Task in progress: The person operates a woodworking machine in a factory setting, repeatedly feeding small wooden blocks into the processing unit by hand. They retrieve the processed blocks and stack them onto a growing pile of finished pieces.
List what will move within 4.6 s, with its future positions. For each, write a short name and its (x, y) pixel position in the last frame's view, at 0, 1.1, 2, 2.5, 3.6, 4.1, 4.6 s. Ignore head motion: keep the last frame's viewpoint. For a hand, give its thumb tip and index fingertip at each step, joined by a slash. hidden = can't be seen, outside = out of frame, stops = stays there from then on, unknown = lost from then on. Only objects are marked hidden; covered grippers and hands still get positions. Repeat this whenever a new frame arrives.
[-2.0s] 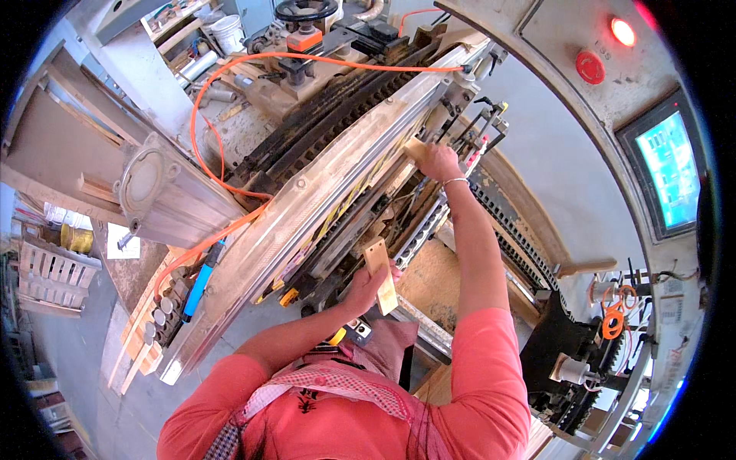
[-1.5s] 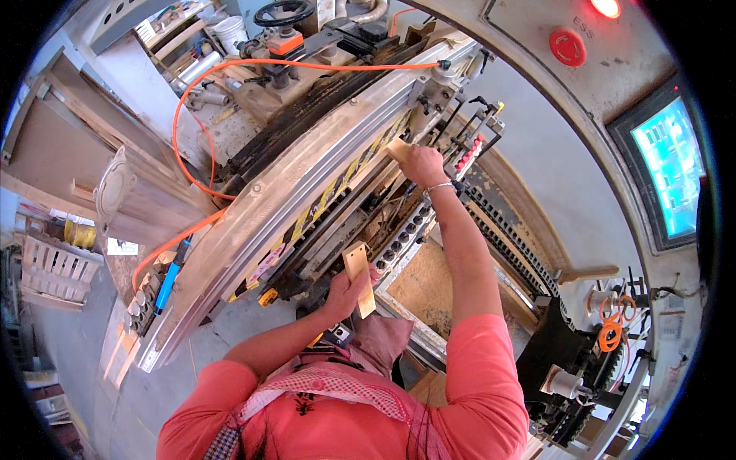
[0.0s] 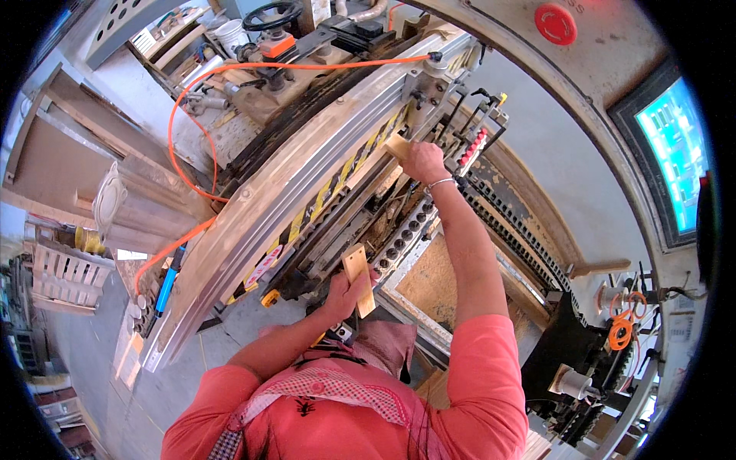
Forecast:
wooden block with drilled holes: (359, 279) (359, 282) (211, 330) (194, 259) hidden hidden hidden
small wooden block: (401, 149) (405, 145) (423, 145) (423, 163) stops
left hand: (364, 274)/(371, 273) (364, 278)/(371, 275) (196, 323)/(202, 315) (184, 253)/(187, 252) (190, 243)/(189, 238) (200, 260)/(193, 250) (317, 365)/(322, 357)
right hand: (405, 160)/(414, 155) (411, 155)/(419, 152) (415, 152)/(426, 135) (423, 291)/(425, 279) (390, 399)/(401, 394) (387, 434)/(394, 432) outside

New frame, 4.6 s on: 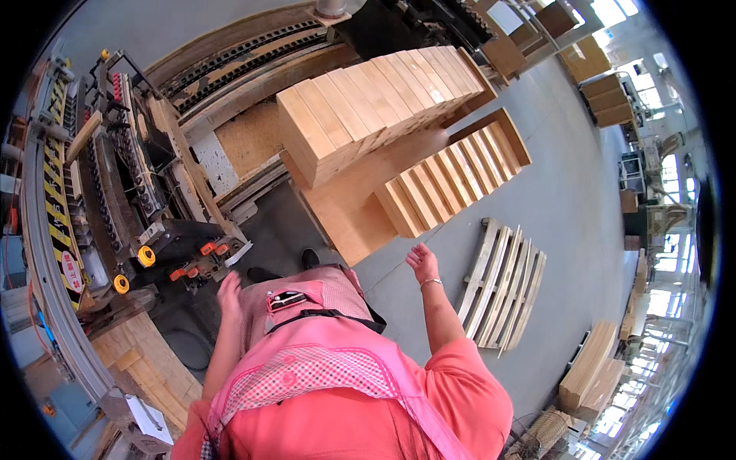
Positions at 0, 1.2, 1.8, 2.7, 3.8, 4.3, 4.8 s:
bundle of wooden blocks: (397, 210) (392, 216) (404, 172) (380, 89) (369, 94) stops
left hand: (232, 277)/(232, 270) (366, 203)/(375, 189) (358, 156)/(368, 142) (332, 81)/(339, 77) (319, 87)/(325, 72) (294, 86)/(281, 75) (310, 119)/(288, 114)
right hand: (420, 242)/(415, 244) (414, 238)/(402, 236) (445, 197)/(426, 194) (428, 119)/(405, 122) (418, 125)/(399, 130) stops

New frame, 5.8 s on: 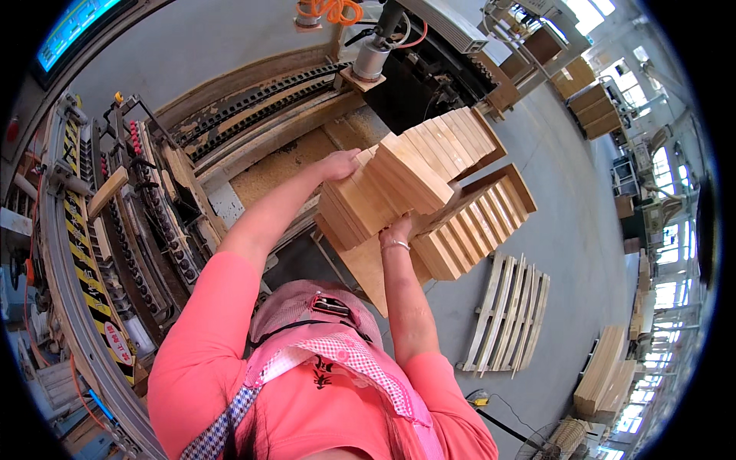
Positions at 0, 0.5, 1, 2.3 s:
small wooden block: hidden hidden (381, 111) (121, 199)
left hand: (357, 162)/(360, 149) (290, 191)/(290, 178) (215, 209)/(213, 198) (161, 254)/(153, 248)
right hand: (409, 209)/(399, 204) (428, 187)/(443, 167) (392, 135)/(396, 114) (137, 190)/(134, 179)

